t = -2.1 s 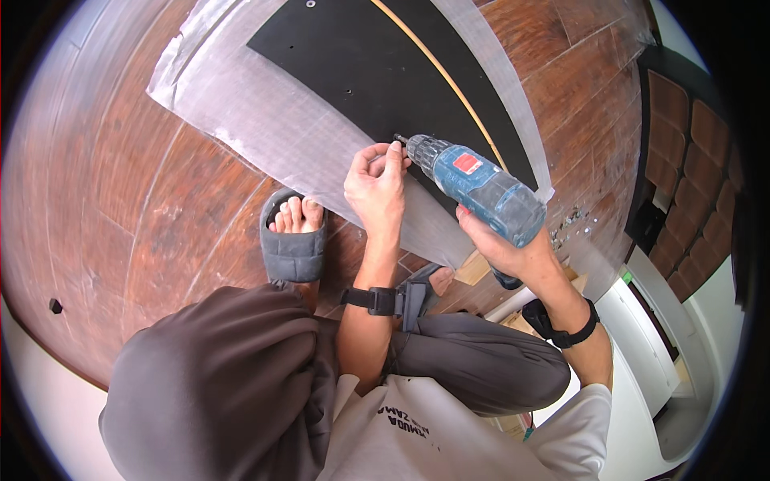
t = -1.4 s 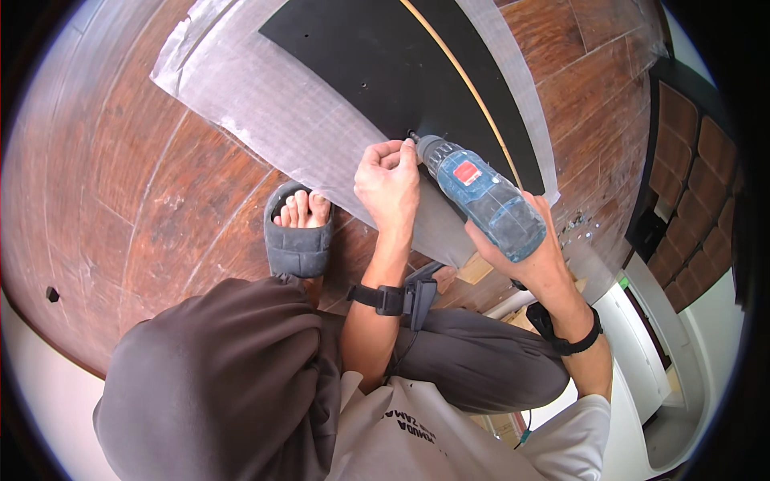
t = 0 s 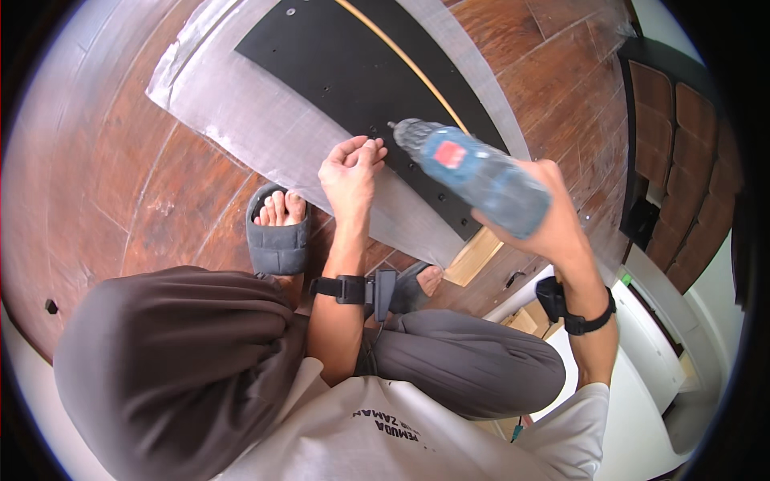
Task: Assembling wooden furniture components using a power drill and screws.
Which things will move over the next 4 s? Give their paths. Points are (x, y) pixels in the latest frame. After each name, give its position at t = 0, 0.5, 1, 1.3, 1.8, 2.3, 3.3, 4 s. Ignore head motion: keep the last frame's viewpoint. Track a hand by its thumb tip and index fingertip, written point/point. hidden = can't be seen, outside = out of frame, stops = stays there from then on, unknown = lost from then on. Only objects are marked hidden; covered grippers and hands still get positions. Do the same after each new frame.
blue cordless drill: (475, 176) (531, 282) (493, 270) (499, 277) stops
small black plastic clip: hidden hidden hidden hidden hidden hidden (468, 252) (490, 255)
left hand: (369, 141)/(366, 141) (363, 116)/(351, 124) (341, 108)/(304, 124) (314, 98)/(277, 113) (305, 89)/(266, 104) (265, 146)/(254, 138) (465, 248)/(459, 243) (484, 256)/(483, 246)
right hand: (485, 213)/(484, 181) (514, 285)/(527, 276) (460, 277)/(476, 267) (478, 275)/(483, 267) (529, 255)/(531, 256) (562, 217)/(565, 216) (472, 260)/(473, 249) (489, 271)/(488, 263)

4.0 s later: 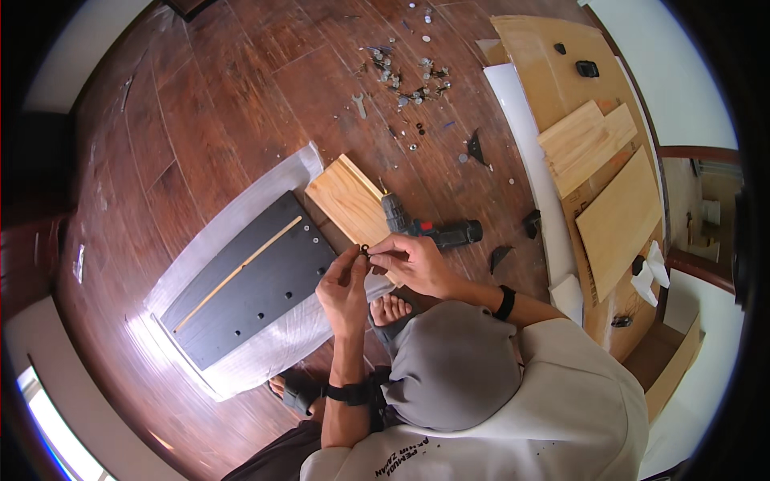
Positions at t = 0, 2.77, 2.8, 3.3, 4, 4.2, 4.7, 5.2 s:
blue cordless drill: (409, 225) (218, 364) (218, 364) (209, 369) (194, 371) (198, 372) (200, 369) (195, 373)
small black plastic clip: (363, 249) (220, 354) (220, 354) (212, 354) (219, 348) stops
left hand: (359, 261)/(356, 250) (232, 351)/(233, 340) (232, 350)/(233, 339) (226, 349)/(224, 347) stops
right hand: (375, 262)/(372, 255) (249, 375)/(254, 370) (249, 374)/(253, 368) (244, 374)/(244, 369) (231, 372)/(229, 365) (238, 376)/(225, 360) (235, 366)/(230, 357) (237, 366)/(215, 339)

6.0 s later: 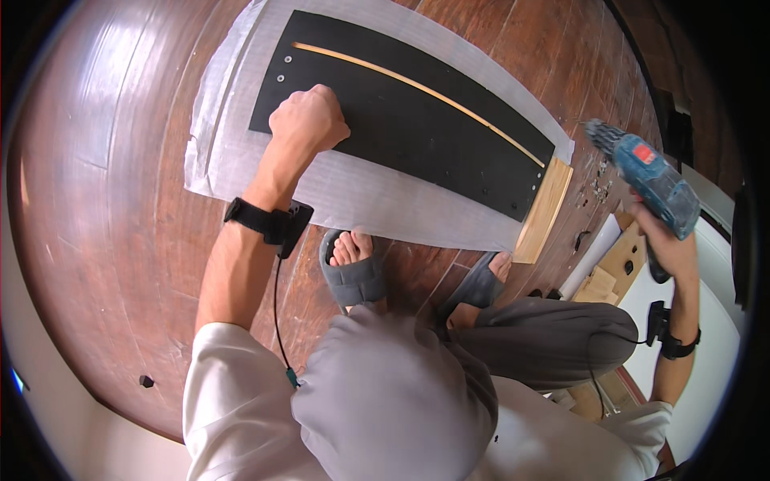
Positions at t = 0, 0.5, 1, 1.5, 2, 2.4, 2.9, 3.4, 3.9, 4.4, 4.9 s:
blue cordless drill: (650, 177) (649, 259) (574, 266) (590, 263) stops
small black plastic clip: (395, 141) (431, 152) stops
small black plastic clip: hidden hidden (577, 199) (576, 198) (555, 208) (537, 193) (522, 195) (512, 201) (531, 194) (552, 217) (536, 233)
left hand: (335, 126)/(330, 123) (316, 125)/(296, 119) (125, 61)/(132, 46) (556, 84)/(554, 69) (556, 215)/(547, 209) (541, 197)/(533, 194) (524, 198)/(517, 195) (515, 204)/(508, 200) (535, 199)/(524, 191) (548, 221)/(542, 211) (537, 233)/(533, 229)
right hand: (634, 209)/(634, 194) (625, 265)/(641, 253) (530, 262)/(542, 249) (576, 201)/(580, 198) (555, 217)/(559, 208) (593, 182)/(594, 180) (595, 170)/(593, 169) (597, 145)/(599, 147) (588, 167)/(584, 159) (559, 225)/(561, 218) (544, 250)/(554, 229)

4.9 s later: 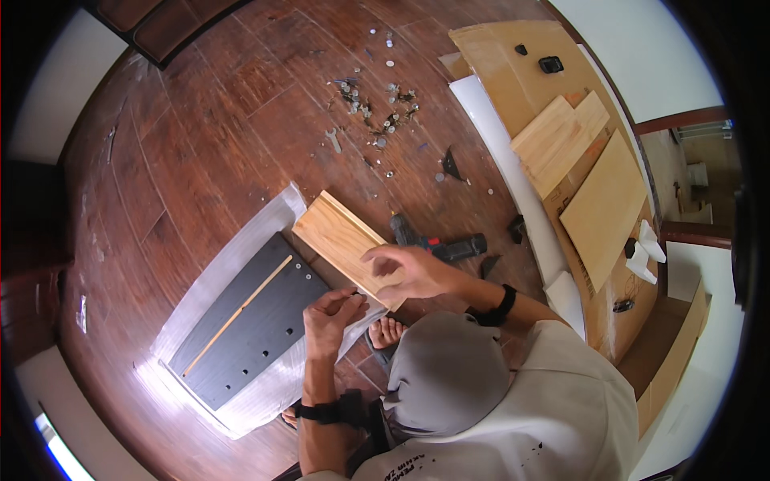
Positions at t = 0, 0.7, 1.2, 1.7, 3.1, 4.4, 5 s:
blue cordless drill: (415, 240) (493, 100) (91, 461) (183, 463) (220, 424) (198, 422) (192, 426)
small black plastic clip: (356, 292) (234, 392) (180, 433) (223, 433) (234, 391) (221, 388) (220, 391)
small metal screw: hidden hidden hidden hidden (237, 390) (221, 387) (225, 394)
left hand: (348, 299)/(353, 292) outside (180, 441)/(178, 431) (221, 438)/(221, 430) (234, 397)/(232, 387) (222, 392)/(226, 390) (223, 396)/(222, 389)
right hand: (382, 290)/(367, 261) (508, 102)/(493, 95) unknown

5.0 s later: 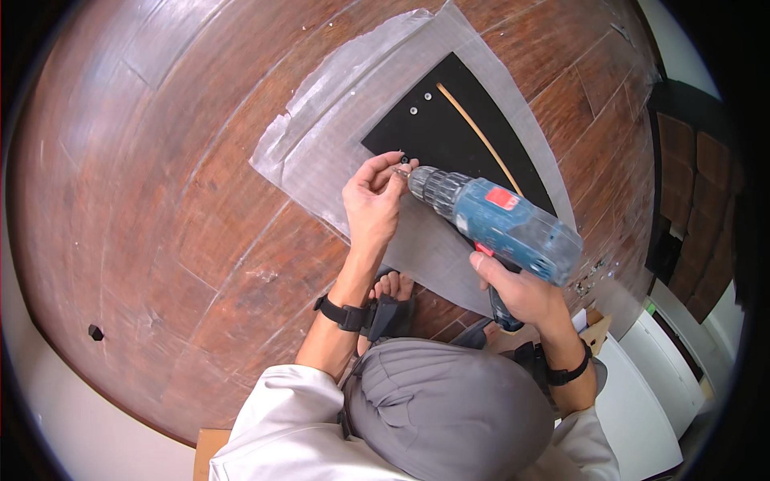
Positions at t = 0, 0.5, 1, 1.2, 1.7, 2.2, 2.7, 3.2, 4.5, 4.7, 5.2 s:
blue cordless drill: (505, 225) (507, 225) (481, 224) (480, 219) (469, 184) (466, 184) (461, 189) (669, 281) (512, 346) stops
small metal screw: (401, 170) (414, 169) (411, 164) (412, 162) (403, 151) hidden hidden hidden hidden hidden hidden
left hand: (399, 167)/(398, 156) (405, 171)/(403, 160) (406, 169)/(388, 171) (406, 167)/(386, 175) (398, 162)/(386, 162) (396, 160)/(390, 163) (392, 165)/(380, 142) (391, 157)/(393, 141) (319, 116)/(304, 108) (323, 117)/(302, 107) (349, 128)/(322, 112)
right hand: (476, 255)/(476, 251) (483, 257)/(481, 250) (472, 254)/(476, 242) (471, 250)/(475, 241) (465, 221)/(470, 207) (468, 216)/(474, 201) (468, 215)/(480, 193) (635, 292)/(644, 269) (493, 334)/(504, 330) (500, 329)/(511, 325) (512, 322)/(527, 319)

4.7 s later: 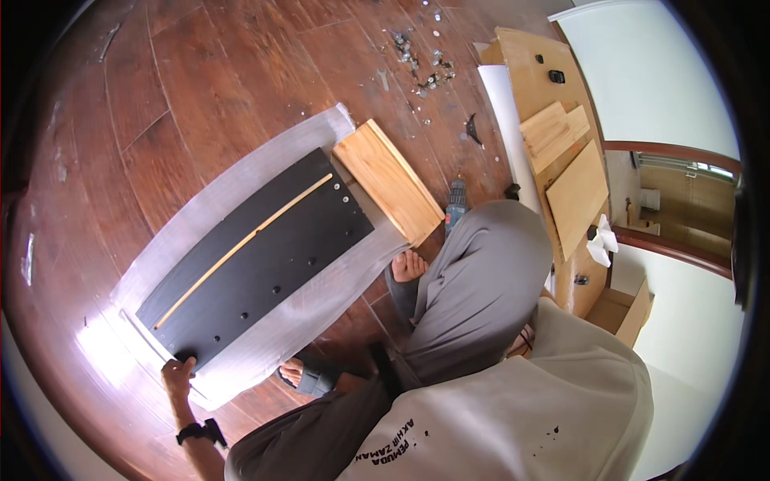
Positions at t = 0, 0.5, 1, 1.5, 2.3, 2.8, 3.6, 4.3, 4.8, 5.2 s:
blue cordless drill: (456, 204) (456, 204) (456, 204) (456, 204) (456, 204) (456, 204) (456, 204) (438, 215) (425, 206) (426, 216)
handful of small screws and fittings: hidden hidden hidden hidden (348, 196) (356, 198) (371, 203) hidden hidden (337, 229)
left hand: (191, 358)/(185, 368) (192, 358)/(186, 363) (184, 366)/(174, 368) (133, 332)/(132, 333) (324, 182)/(340, 177) (338, 183)/(352, 180) (363, 181)/(368, 184) (314, 200)/(306, 194) (332, 211)/(332, 202) (328, 226)/(328, 219)
right hand: (452, 206)/(455, 186) (435, 204)/(444, 176) (424, 133)/(426, 130) (408, 90)/(410, 86) (377, 142)/(375, 138) (374, 150)/(372, 141) (395, 168)/(394, 164) (443, 230)/(452, 204) (419, 236)/(415, 228) (422, 246)/(417, 242)

